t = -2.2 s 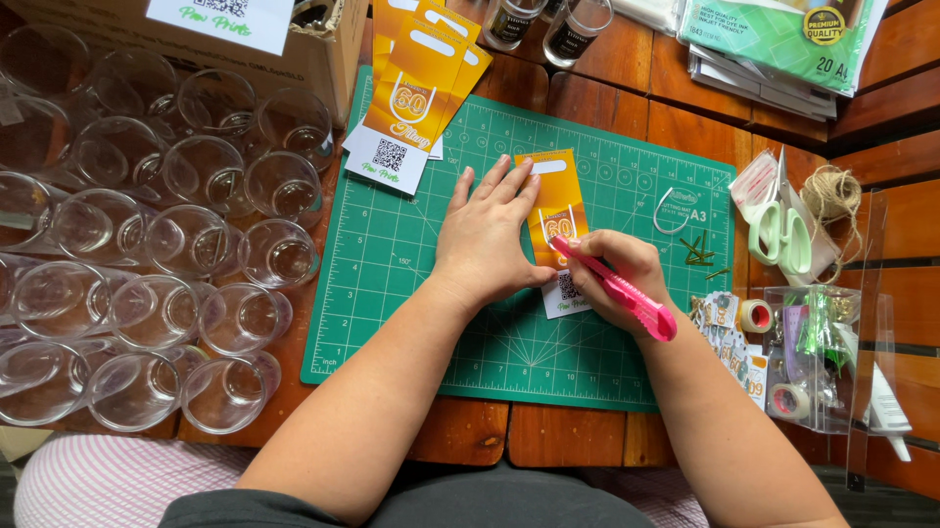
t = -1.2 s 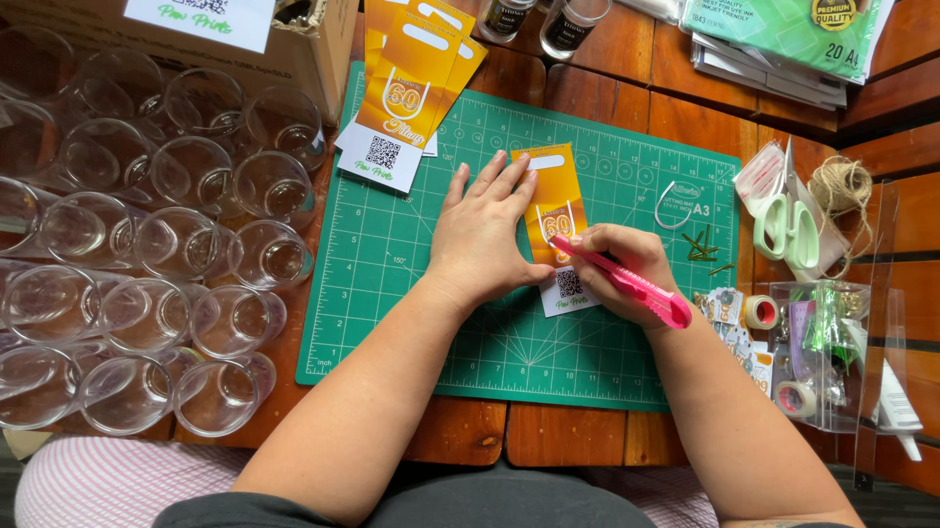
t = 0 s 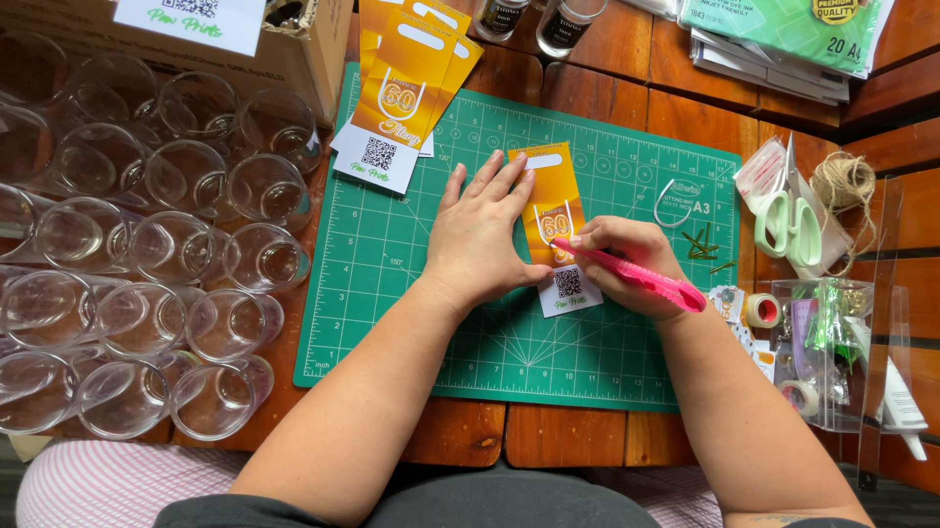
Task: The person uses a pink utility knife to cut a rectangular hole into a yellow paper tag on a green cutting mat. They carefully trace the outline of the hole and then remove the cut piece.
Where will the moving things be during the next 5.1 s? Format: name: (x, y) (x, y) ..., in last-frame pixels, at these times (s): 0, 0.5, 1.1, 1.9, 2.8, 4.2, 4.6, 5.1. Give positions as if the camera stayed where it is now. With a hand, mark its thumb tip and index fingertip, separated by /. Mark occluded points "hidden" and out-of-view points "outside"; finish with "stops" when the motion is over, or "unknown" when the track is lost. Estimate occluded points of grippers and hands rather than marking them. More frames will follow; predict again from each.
pink utility knife: (632, 274) (661, 243) (635, 257) (597, 279) (588, 284) stops
left hand: (554, 274)/(532, 174) (555, 276)/(533, 174) (539, 249)/(546, 191) (533, 241)/(545, 196) (534, 241)/(546, 195) (534, 243)/(551, 203) stops
right hand: (577, 253)/(581, 255) (609, 229)/(611, 205) (590, 222)/(601, 205) (557, 239)/(566, 228) (555, 244)/(566, 239) stops

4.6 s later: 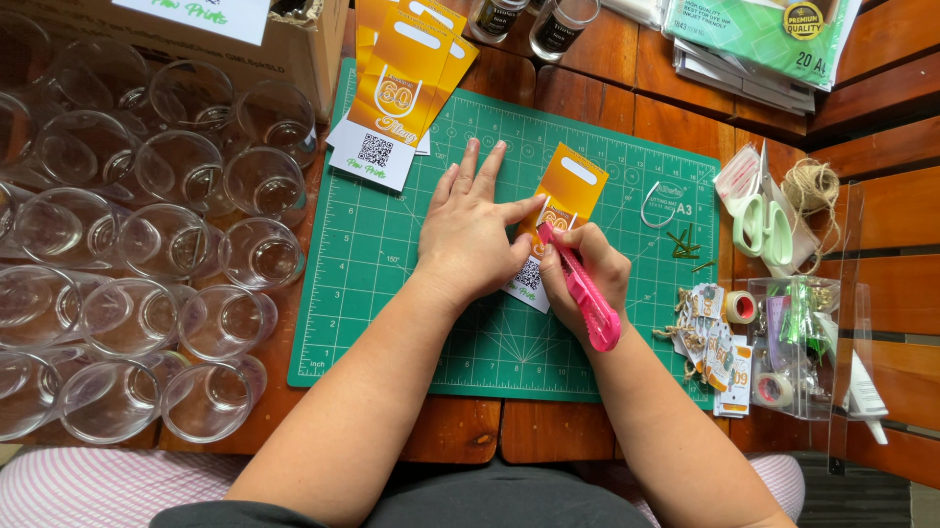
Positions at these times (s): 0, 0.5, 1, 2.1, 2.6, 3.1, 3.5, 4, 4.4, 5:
pink utility knife: (582, 286) (584, 286) (585, 289) (596, 287) (601, 286) (602, 285) (606, 282) (610, 281) stops
right hand: (550, 246)/(558, 243) (550, 248)/(559, 243) (549, 251)/(559, 246) (550, 255)/(562, 251) (554, 258)/(566, 255) (559, 259)/(569, 255) (561, 260)/(570, 257) stops

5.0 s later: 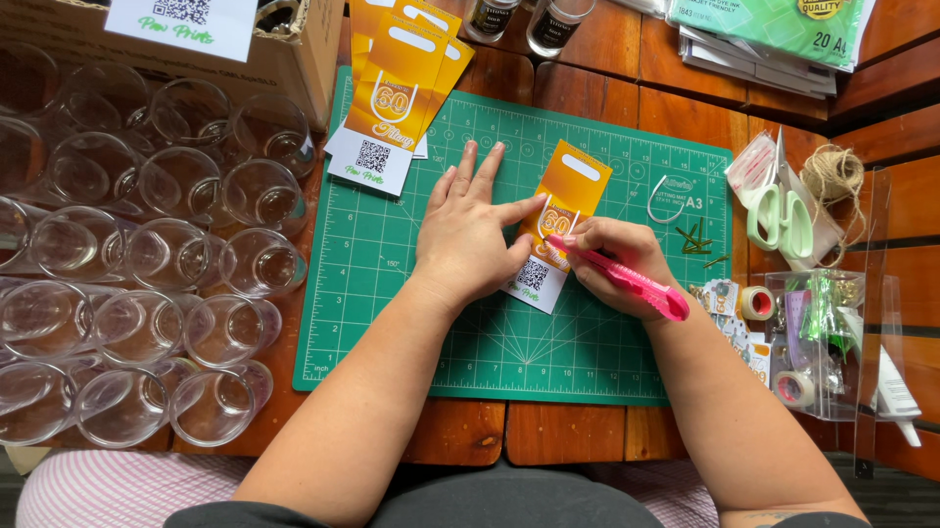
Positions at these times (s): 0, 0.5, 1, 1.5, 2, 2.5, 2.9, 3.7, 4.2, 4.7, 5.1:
pink utility knife: (620, 276) (648, 251) (633, 217) (634, 260) (607, 270) (603, 272) (602, 273) (602, 277) (603, 278) (606, 278) (611, 279)
left hand: (529, 242)/(544, 202) (529, 243)/(545, 202) (551, 295)/(523, 186) (539, 261)/(538, 200) stops
right hand: (569, 261)/(575, 257) (592, 238)/(601, 221) (597, 178)/(607, 163) (586, 225)/(592, 213) (564, 233)/(575, 219) (564, 235)/(574, 225) (561, 238)/(571, 231) (560, 241)/(570, 236) (560, 245)/(569, 240) (564, 247)/(572, 243) (565, 249)/(574, 248)

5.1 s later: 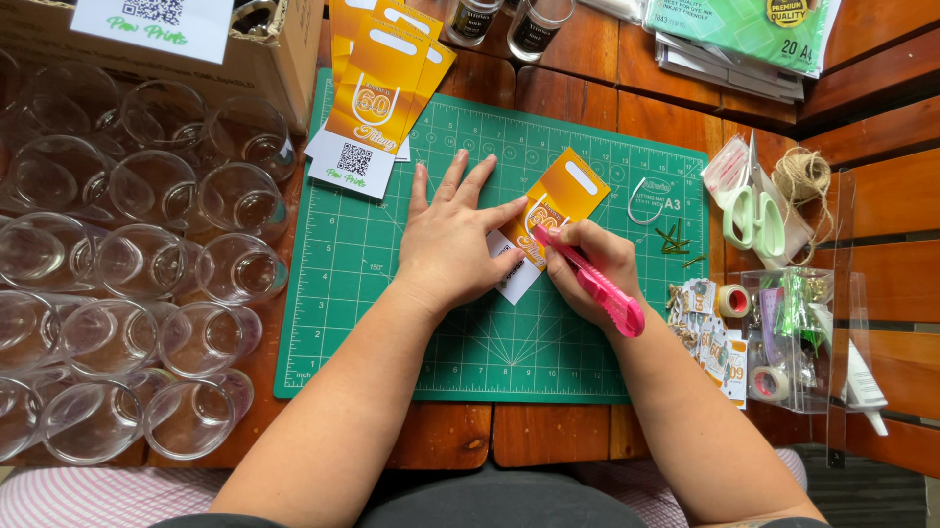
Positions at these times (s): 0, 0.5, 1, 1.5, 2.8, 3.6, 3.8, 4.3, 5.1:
pink utility knife: (593, 280) (597, 278) (600, 277) (604, 272) (623, 255) (615, 240) (591, 253) (579, 258) (572, 265)
right hand: (549, 251)/(557, 250) (550, 253)/(562, 251) (554, 253)/(562, 253) (556, 253)/(562, 254) (568, 246)/(571, 235) (569, 203)/(580, 184) (550, 217)/(557, 204) (539, 221)/(550, 207) (537, 229)/(549, 220)

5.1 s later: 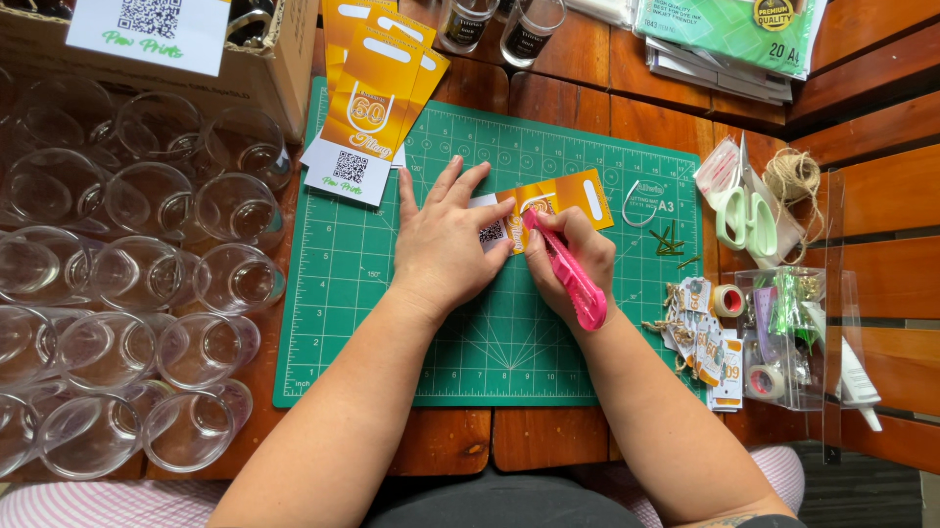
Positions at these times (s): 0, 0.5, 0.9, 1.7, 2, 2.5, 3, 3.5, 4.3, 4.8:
pink utility knife: (568, 268) (568, 271) (569, 271) (572, 272) (574, 272) (576, 272) (580, 272) (584, 272) (589, 269) (594, 265)
right hand: (533, 233)/(545, 224) (534, 236)/(547, 229) (535, 235)/(547, 230) (533, 239)/(546, 232) (534, 239)/(546, 232) (535, 241)/(547, 233) (533, 243)/(545, 235) (538, 242)/(548, 238) (545, 248)/(556, 240) (547, 250)/(556, 242)

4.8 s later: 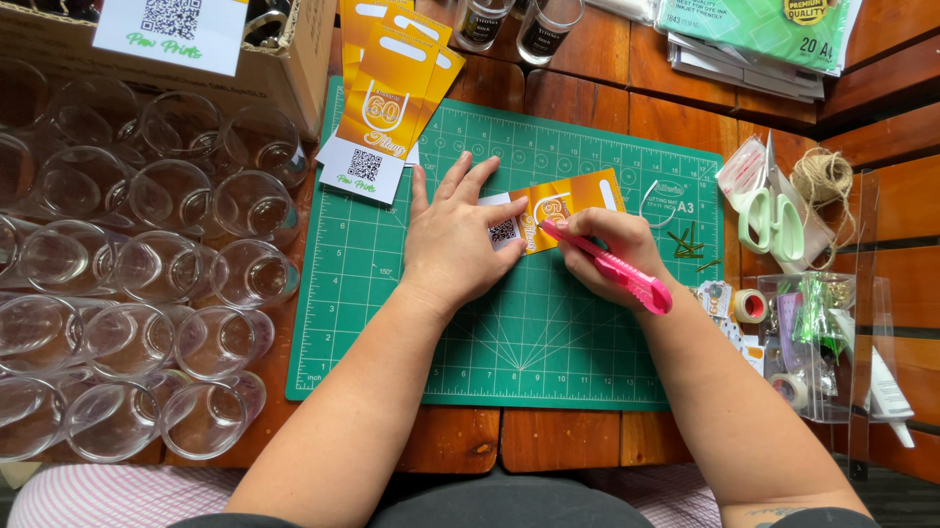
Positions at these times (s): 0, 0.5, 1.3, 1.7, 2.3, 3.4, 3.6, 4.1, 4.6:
pink utility knife: (609, 265) (612, 265) (618, 262) (621, 262) (639, 237) (632, 239) (638, 231) (606, 264) (601, 270)
right hand: (561, 249)/(571, 241) (562, 248)/(571, 242) (567, 252)/(572, 243) (571, 249)/(575, 246) (580, 229)/(583, 211) (580, 215)/(590, 203) (591, 200)/(598, 189) (565, 226)/(576, 219) (560, 232)/(572, 226)

